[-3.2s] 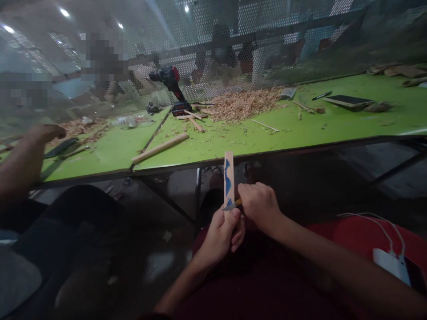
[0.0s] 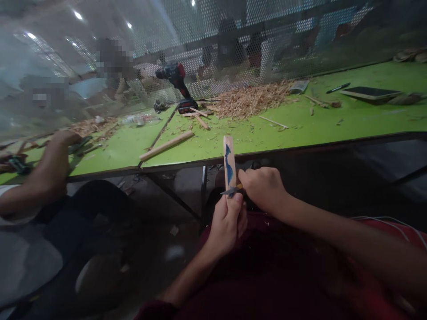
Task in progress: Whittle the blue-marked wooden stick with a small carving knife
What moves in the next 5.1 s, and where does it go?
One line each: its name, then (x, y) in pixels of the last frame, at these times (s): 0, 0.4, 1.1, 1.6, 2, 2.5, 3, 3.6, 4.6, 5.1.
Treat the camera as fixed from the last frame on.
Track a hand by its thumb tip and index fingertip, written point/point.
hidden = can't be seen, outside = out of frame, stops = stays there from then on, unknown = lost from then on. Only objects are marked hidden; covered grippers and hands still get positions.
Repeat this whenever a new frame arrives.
blue-marked wooden stick: (230, 171) (226, 168) (233, 171) (245, 183) (260, 226) (252, 244) (258, 240) (266, 241) (246, 214) (237, 206)
small yellow-handled carving knife: (240, 187) (237, 179) (280, 133) (272, 176) (316, 198) (290, 188) (267, 194) (283, 195) (263, 213) (256, 194)
left hand: (241, 191)/(241, 206) (235, 187)/(235, 205) (240, 197)/(237, 213) (249, 202)/(242, 213) (258, 210)/(249, 226) (237, 202)/(244, 218) (262, 215)/(249, 235) (283, 262)/(279, 261) (251, 219)/(242, 223) (252, 213)/(246, 216)
right hand: (243, 177)/(244, 180) (239, 167)/(239, 170) (276, 129)/(279, 135) (256, 178)/(257, 181) (301, 193)/(306, 200) (280, 191)/(281, 194) (261, 208)/(251, 205) (272, 212)/(262, 207) (267, 213)/(251, 195) (259, 193)/(259, 199)

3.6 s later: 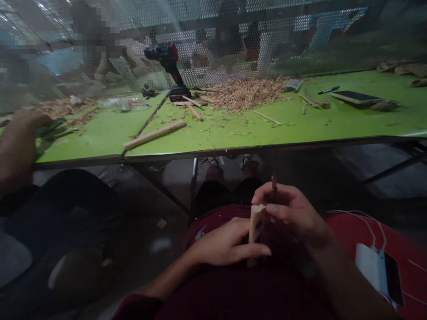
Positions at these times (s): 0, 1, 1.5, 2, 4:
blue-marked wooden stick: (256, 233) (237, 207) (228, 199) (217, 199) (224, 207)
small yellow-handled carving knife: (274, 189) (254, 207) (248, 188) (258, 173) (265, 189)
left hand: (270, 252)/(266, 251) (241, 212)/(232, 216) (243, 206)/(236, 209) (236, 201)/(222, 213) (237, 210)/(230, 196)
right hand: (263, 205)/(254, 201) (257, 206)/(243, 189) (250, 188)/(250, 193) (256, 175)/(254, 182) (255, 196)/(252, 194)

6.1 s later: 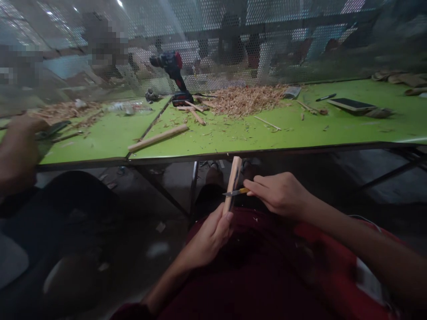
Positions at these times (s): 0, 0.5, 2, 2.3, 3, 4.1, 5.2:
blue-marked wooden stick: (231, 189) (232, 198) (235, 190) (246, 214) (239, 192) (208, 192) (190, 186)
small yellow-handled carving knife: (244, 190) (293, 137) (252, 180) (305, 124) (248, 199) (278, 190) (242, 201)
left hand: (232, 212)/(235, 221) (232, 227)/(232, 239) (234, 210)/(233, 219) (237, 235)/(233, 245) (234, 217)/(236, 229) (206, 202)/(211, 219) (191, 196)/(194, 209)
right hand: (251, 191)/(246, 186) (293, 142)/(283, 139) (255, 183)/(250, 175) (302, 131)/(295, 129) (252, 200)/(248, 191) (263, 191)/(261, 193) (241, 206)/(239, 207)

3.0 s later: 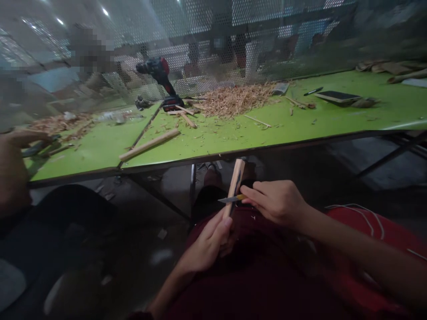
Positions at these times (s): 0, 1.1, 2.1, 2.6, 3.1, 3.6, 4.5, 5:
blue-marked wooden stick: (234, 191) (203, 194) (184, 189) (184, 190) (186, 190) (189, 192) (197, 194) (202, 195)
small yellow-handled carving knife: (242, 197) (272, 185) (239, 200) (245, 194) (252, 187) (258, 179) (270, 170) (271, 174)
left hand: (230, 217)/(233, 229) (201, 205)/(207, 221) (185, 200)/(190, 212) (186, 200)/(190, 212) (188, 200)/(191, 212) (191, 201)/(195, 214) (200, 203)/(202, 215) (205, 204)/(206, 216)
right hand: (245, 199)/(241, 189) (258, 188)/(256, 190) (239, 205)/(237, 206) unknown

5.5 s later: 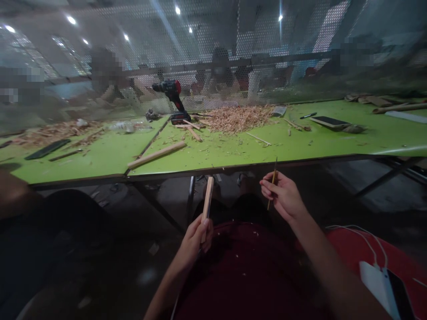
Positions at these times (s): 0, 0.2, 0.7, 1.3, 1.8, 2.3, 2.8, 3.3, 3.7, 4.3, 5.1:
small yellow-handled carving knife: (273, 182) (273, 168) (271, 126) (277, 125) (276, 125) (278, 126) (275, 126) (273, 130) (276, 122) (259, 122) (230, 191)
right hand: (261, 182)/(268, 178) (260, 167)/(268, 164) (258, 129)/(265, 125) (264, 126)/(271, 122) (267, 124)/(269, 121) (268, 126)/(271, 123) (266, 127)/(269, 123) (267, 129)/(266, 125) (269, 126)/(269, 124) (259, 133)/(257, 127) (237, 195)/(222, 186)

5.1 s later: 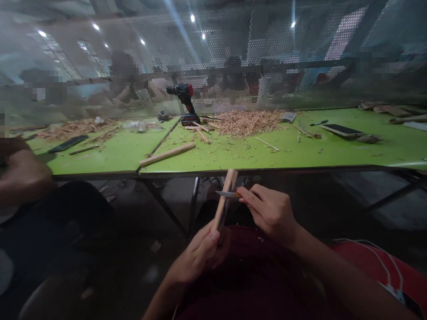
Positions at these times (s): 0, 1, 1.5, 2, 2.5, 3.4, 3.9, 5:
small yellow-handled carving knife: (238, 195) (240, 203) (246, 198) (299, 153) (242, 210) (266, 191) (240, 207) (243, 216)
right hand: (245, 199)/(230, 189) (245, 208)/(239, 200) (253, 200)/(248, 194) (296, 160)/(287, 154) (246, 214)/(242, 208) (266, 193)/(259, 190) (244, 210)/(242, 204) (248, 219)/(243, 214)

